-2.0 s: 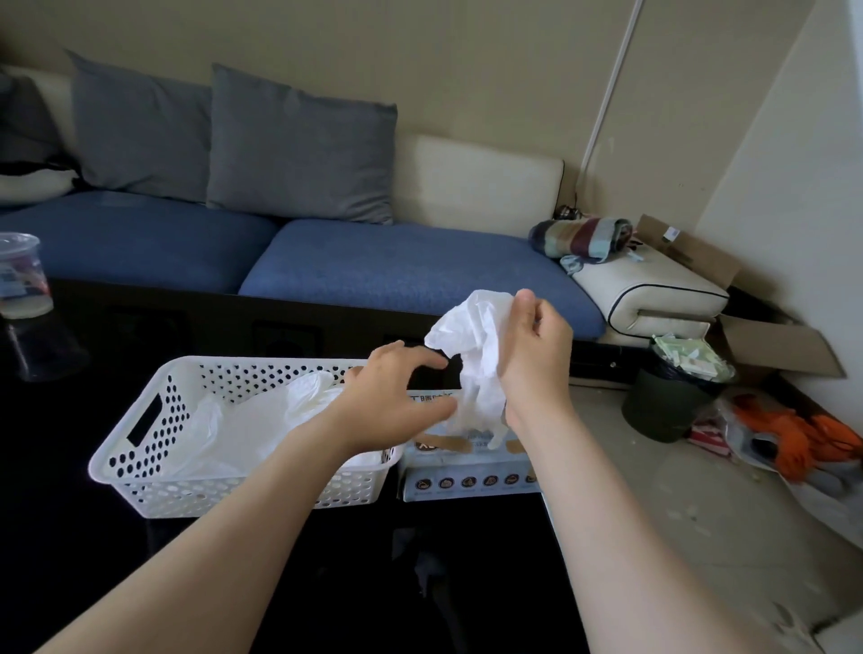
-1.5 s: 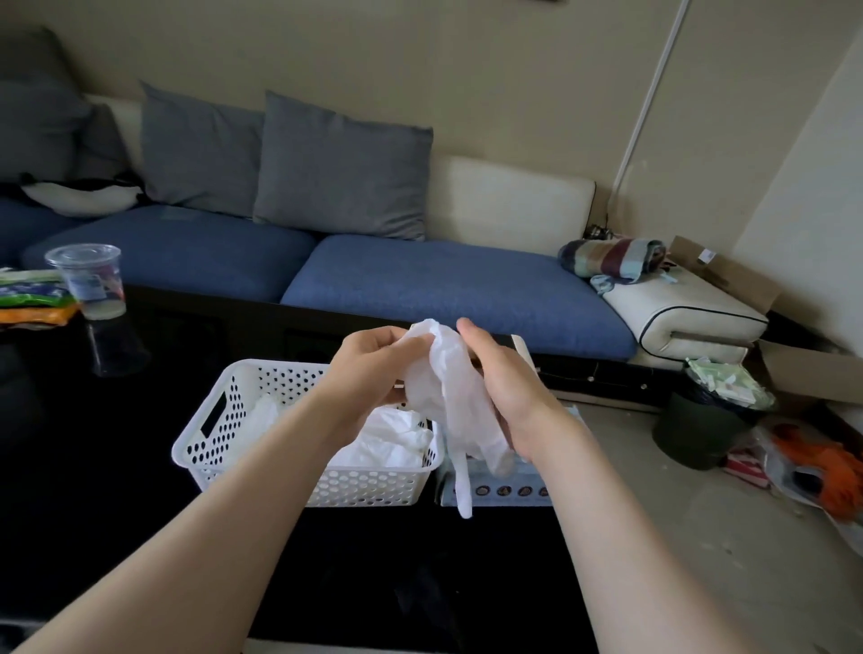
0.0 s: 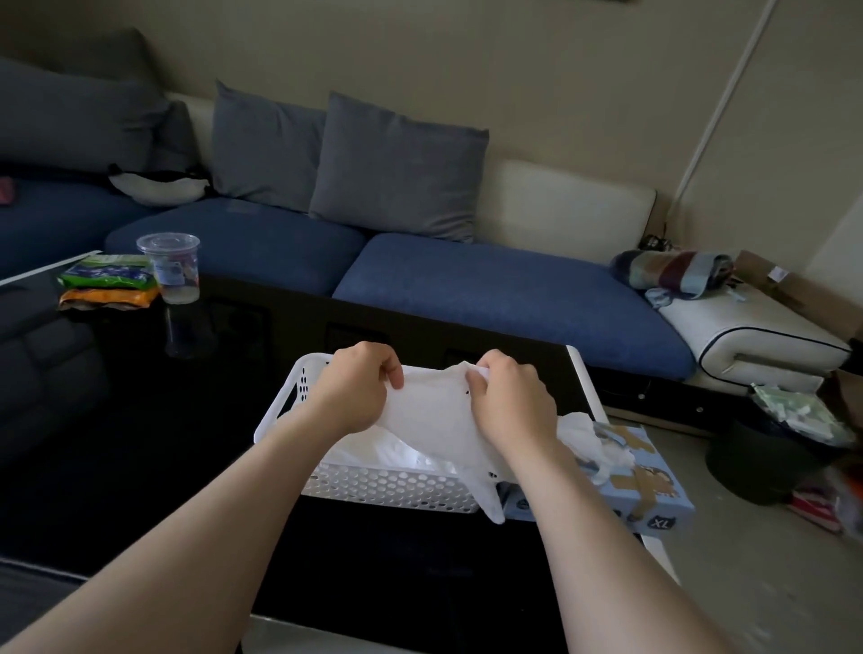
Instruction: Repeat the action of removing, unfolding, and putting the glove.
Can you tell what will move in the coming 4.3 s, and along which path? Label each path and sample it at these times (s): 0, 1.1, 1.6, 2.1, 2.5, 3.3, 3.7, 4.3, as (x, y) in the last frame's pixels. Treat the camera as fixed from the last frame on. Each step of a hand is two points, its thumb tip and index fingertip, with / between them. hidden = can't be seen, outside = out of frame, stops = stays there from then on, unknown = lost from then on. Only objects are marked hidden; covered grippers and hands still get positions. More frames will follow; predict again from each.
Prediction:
white disposable glove: (438, 418) (398, 426) (433, 433) stops
white disposable glove: (588, 442) (588, 442) (588, 442) (565, 440) (578, 435) (590, 430) (607, 420) (624, 395)
left hand: (367, 372)/(397, 381) (394, 457)/(394, 406) (413, 407)/(414, 395) (526, 431)/(531, 425) (574, 466)/(559, 422) (564, 505)/(583, 421) (569, 502)/(593, 427) (581, 464)/(583, 440)
right hand: (473, 363)/(481, 371) (422, 469)/(420, 416) (463, 385)/(465, 396) (573, 423)/(576, 421) (601, 394)/(592, 415) (630, 374)/(618, 394) (680, 366)/(662, 380) (695, 333)/(668, 356)

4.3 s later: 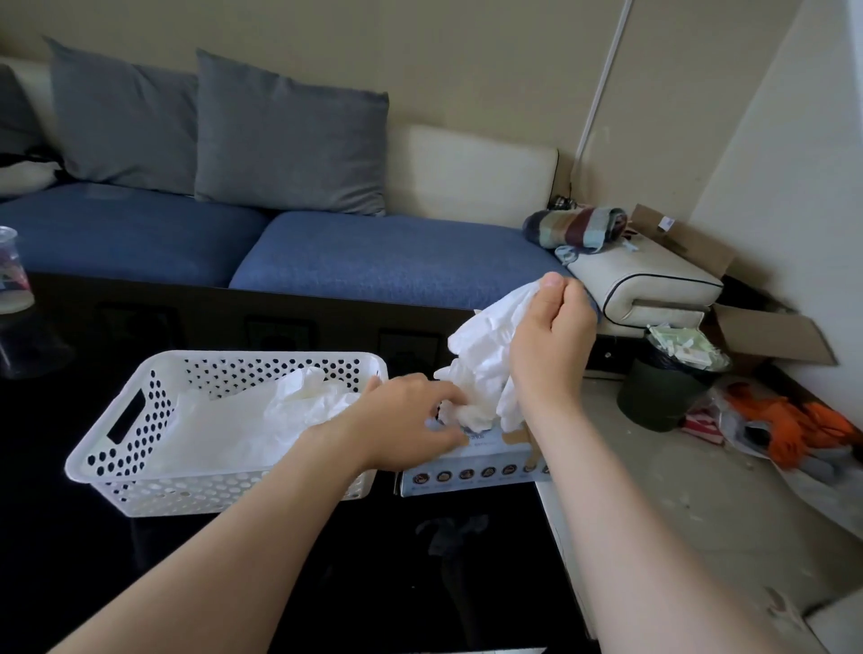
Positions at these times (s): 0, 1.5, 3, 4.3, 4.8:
white disposable glove: (491, 351) (335, 407) (263, 421) (244, 429) (244, 429)
left hand: (465, 427)/(470, 402) (266, 353)/(280, 338) (267, 439)/(273, 395) (418, 393)/(423, 387) (454, 409)/(442, 365)
right hand: (557, 279)/(534, 305) (400, 363)/(391, 381) (283, 468)/(305, 402) (475, 391)/(476, 372) (471, 350)/(468, 370)

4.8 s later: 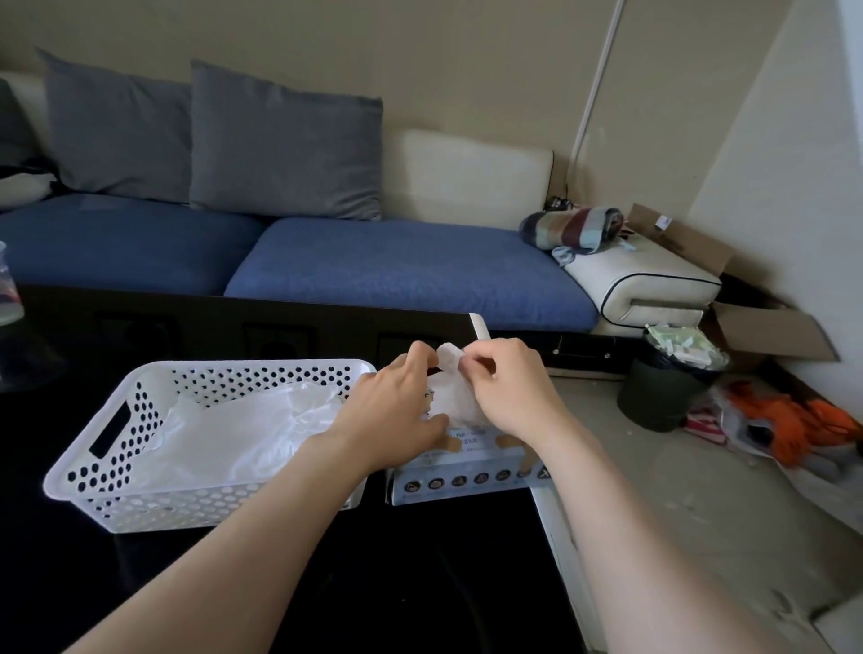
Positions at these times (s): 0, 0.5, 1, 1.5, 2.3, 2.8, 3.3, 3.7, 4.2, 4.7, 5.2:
white disposable glove: (456, 391) (477, 360) (541, 304) (412, 389) (323, 415) (292, 415) (229, 429) (214, 438) (253, 434) (241, 434) (199, 447)
white disposable glove: hidden hidden (465, 401) (465, 401) (465, 401) (465, 401) (465, 401) (465, 401) (465, 401) (465, 401) (449, 407)
left hand: (445, 417)/(434, 371) (458, 433)/(453, 391) (460, 438)/(455, 405) (365, 307)/(405, 341) (295, 346)/(311, 349) (246, 356)/(255, 381) (159, 406)/(186, 376) (164, 414)/(182, 390) (243, 445)/(228, 412) (256, 428)/(266, 398) (294, 369)/(293, 378)
right hand: (462, 355)/(460, 376) (512, 333)/(512, 363) (588, 279)/(566, 284) (430, 325)/(416, 351) (356, 373)/(366, 387) (336, 373)/(358, 393) (305, 363)/(316, 370) (262, 403)/(294, 386) (335, 380)/(316, 368) (294, 443)/(300, 415) (383, 346)/(381, 336)

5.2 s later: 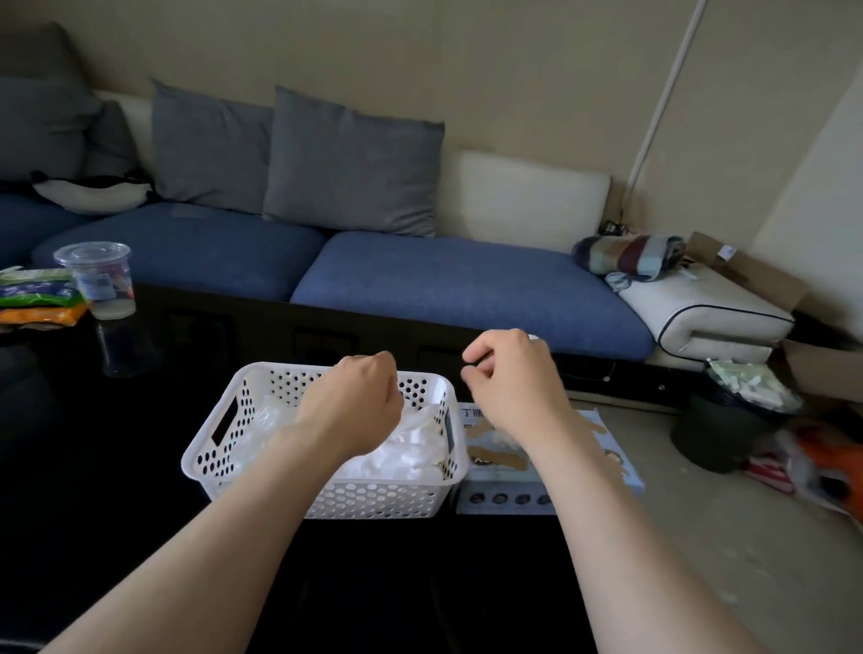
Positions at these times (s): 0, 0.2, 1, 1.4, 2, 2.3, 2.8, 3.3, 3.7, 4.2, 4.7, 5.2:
white disposable glove: (524, 429) (520, 431) (548, 408) (567, 402) (563, 402) (525, 435) (430, 441) (391, 454) (349, 431) (318, 434) (341, 436) (401, 455)
left hand: (388, 381)/(385, 388) (440, 394)/(442, 394) (519, 456)/(502, 414) (517, 454)/(507, 437) (483, 378)/(496, 369) (495, 349)/(495, 347) (406, 312)/(410, 353) (332, 359)/(346, 384) (294, 374)/(298, 379) (254, 408)/(275, 379) (339, 454)/(352, 412) (385, 406)/(378, 405)
right hand: (471, 365)/(469, 355) (522, 395)/(535, 376) (556, 360)/(563, 385) (607, 337)/(588, 354) (547, 315)/(537, 359) (482, 340)/(472, 373) (427, 399)/(424, 401) (460, 396)/(473, 403) (414, 359)/(423, 367) (375, 368)/(396, 349) (380, 481)/(376, 412) (438, 367)/(432, 367)

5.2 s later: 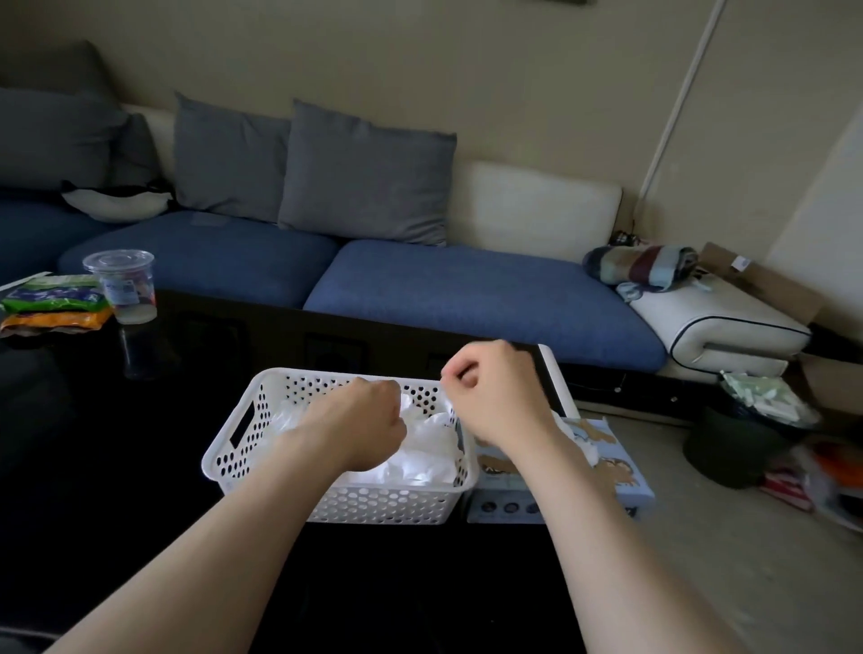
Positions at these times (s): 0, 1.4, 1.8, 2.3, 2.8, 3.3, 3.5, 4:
white disposable glove: (577, 442) (556, 417) (568, 407) (587, 393) (514, 398) (471, 422) (472, 419) (480, 445)
left hand: (397, 412)/(390, 411) (541, 462)/(525, 422) (539, 456)/(542, 434) (541, 439)/(538, 421) (477, 350)/(491, 367) (439, 340)/(438, 371) (457, 340)/(446, 371) (448, 385)/(414, 405)
right hand: (450, 375)/(444, 375) (597, 380)/(583, 397) (617, 370)/(599, 382) (629, 354)/(605, 355) (527, 373)/(523, 397) (487, 398)/(472, 411) (507, 399)/(487, 410) (514, 401)/(504, 418)

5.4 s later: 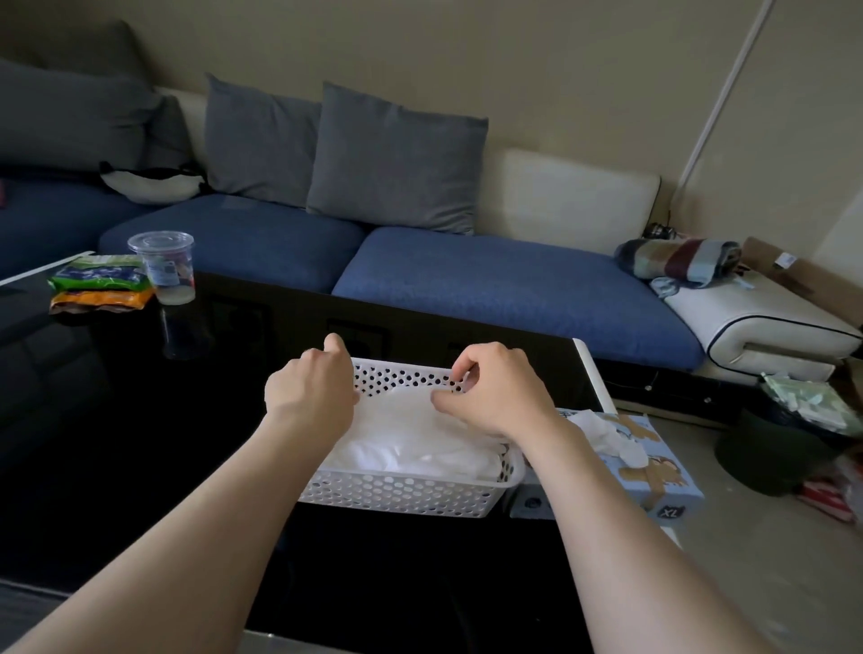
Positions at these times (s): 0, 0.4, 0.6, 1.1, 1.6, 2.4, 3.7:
white disposable glove: (405, 434) (428, 433) (431, 432) (356, 426) stops
white disposable glove: (607, 437) (607, 437) (607, 437) (607, 437) (582, 432) (598, 429) (659, 379)
left hand: (347, 389)/(328, 365) (398, 438)/(374, 406) (409, 436)/(382, 396) (432, 383)/(431, 390) (523, 411)/(530, 412) (586, 461)/(561, 410) (541, 435)/(544, 450)
right hand: (437, 393)/(451, 376) (470, 410)/(466, 387) (478, 405)/(452, 382) (487, 393)/(471, 389) (587, 429)/(597, 411) (609, 382)/(609, 410) (726, 355)/(681, 369)

